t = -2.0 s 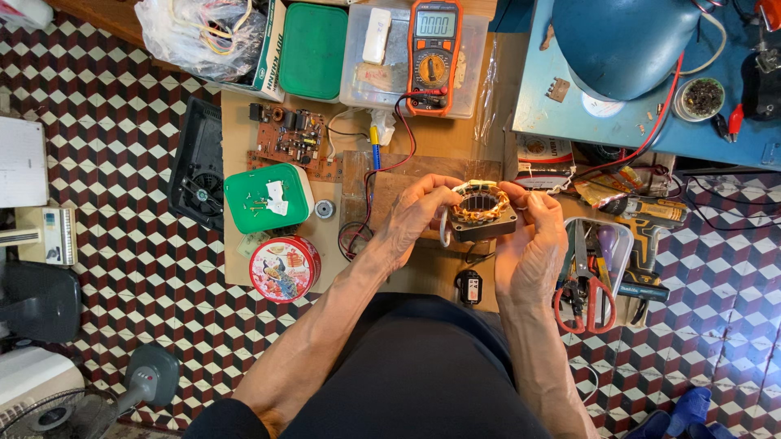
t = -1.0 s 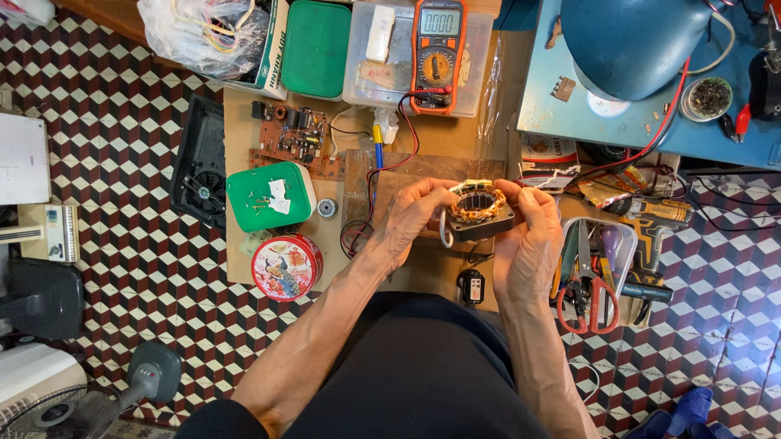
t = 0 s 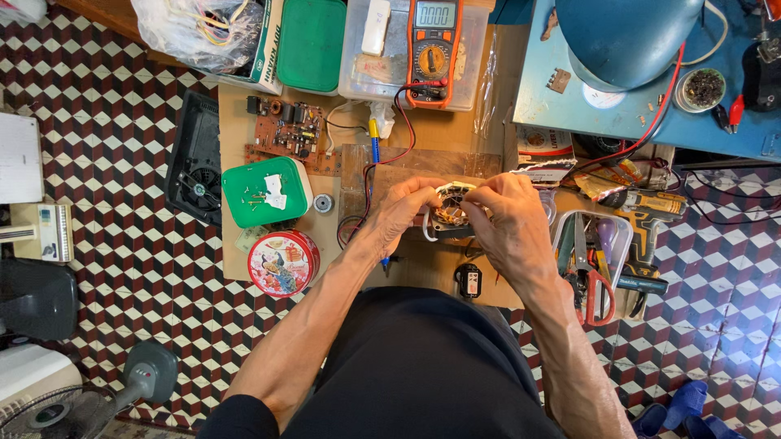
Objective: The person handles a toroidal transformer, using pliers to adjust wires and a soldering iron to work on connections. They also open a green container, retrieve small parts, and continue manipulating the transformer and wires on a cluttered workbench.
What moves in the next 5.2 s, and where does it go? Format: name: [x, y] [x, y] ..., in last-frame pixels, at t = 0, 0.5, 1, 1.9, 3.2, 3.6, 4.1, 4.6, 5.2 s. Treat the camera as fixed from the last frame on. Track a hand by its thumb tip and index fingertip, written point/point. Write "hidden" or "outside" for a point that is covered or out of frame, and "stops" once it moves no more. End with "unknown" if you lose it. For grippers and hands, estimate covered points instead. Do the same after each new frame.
thin white string: hidden hidden hidden hidden hidden hidden [403, 182] [398, 183] [438, 215]
left hand: [436, 198]/[446, 189] [437, 194]/[444, 186] [441, 199]/[447, 188] [442, 213]/[439, 183] [415, 187]/[416, 187] [408, 185]/[407, 184] [366, 152]/[373, 155] [343, 154]/[359, 158] [346, 156]/[358, 161]
right hand: [466, 208]/[468, 201] [466, 206]/[471, 198] [467, 204]/[474, 199] [457, 205]/[462, 199] [423, 205]/[429, 202] [421, 211]/[427, 206] [429, 224]/[429, 212] [433, 219]/[437, 218] [511, 267]/[506, 267]

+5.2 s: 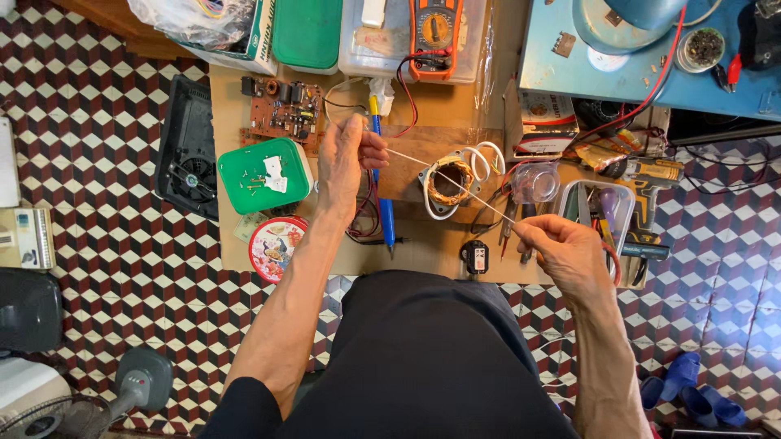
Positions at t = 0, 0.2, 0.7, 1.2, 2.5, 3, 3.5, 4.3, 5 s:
thin white string: [447, 177] [438, 176] [435, 189] [446, 213] [453, 206] [456, 216] [458, 217] [466, 219] [464, 220]
left hand: [352, 119]/[363, 127] [330, 116]/[343, 125] [318, 166]/[332, 168] [500, 318]/[497, 302] [468, 243]/[473, 245] [471, 252]/[478, 257] [473, 257]/[477, 255] stops
right hand: [522, 224]/[516, 227] [498, 218]/[493, 221] [501, 233]/[496, 234] [454, 260]/[451, 232] [493, 265]/[486, 261] [501, 271]/[497, 255] [507, 268]/[502, 259] [510, 268]/[518, 253] [492, 265]/[485, 258]

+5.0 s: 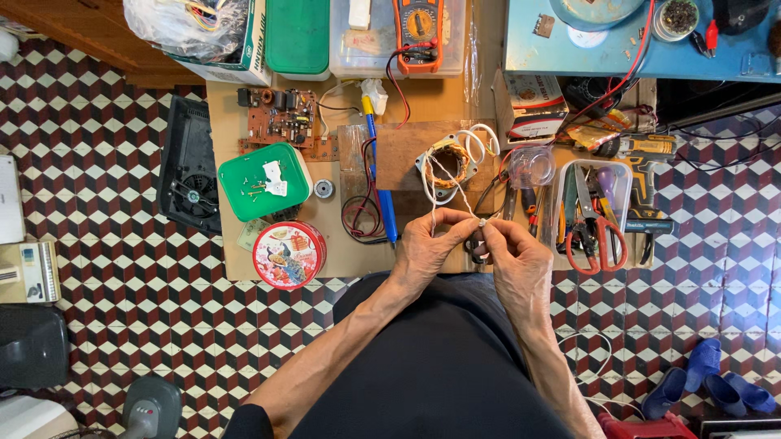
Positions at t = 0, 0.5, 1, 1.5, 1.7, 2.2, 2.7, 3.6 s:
thin white string: [458, 188] [462, 192] [465, 183] [466, 177] [466, 180] [476, 170] [506, 154] [517, 98]
left hand: [471, 223]/[472, 222] [457, 210]/[461, 209] [482, 219]/[484, 212] [471, 206]/[476, 208] [462, 199]/[466, 202] [471, 185]/[477, 177] [399, 212]/[385, 193] [505, 102]/[505, 109]
right hand: [489, 229]/[482, 225] [508, 220]/[502, 219] [500, 220]/[500, 217] [498, 218]/[497, 214] [494, 218]/[493, 213] [512, 189]/[508, 182] [539, 164]/[533, 159] [527, 96]/[523, 83]

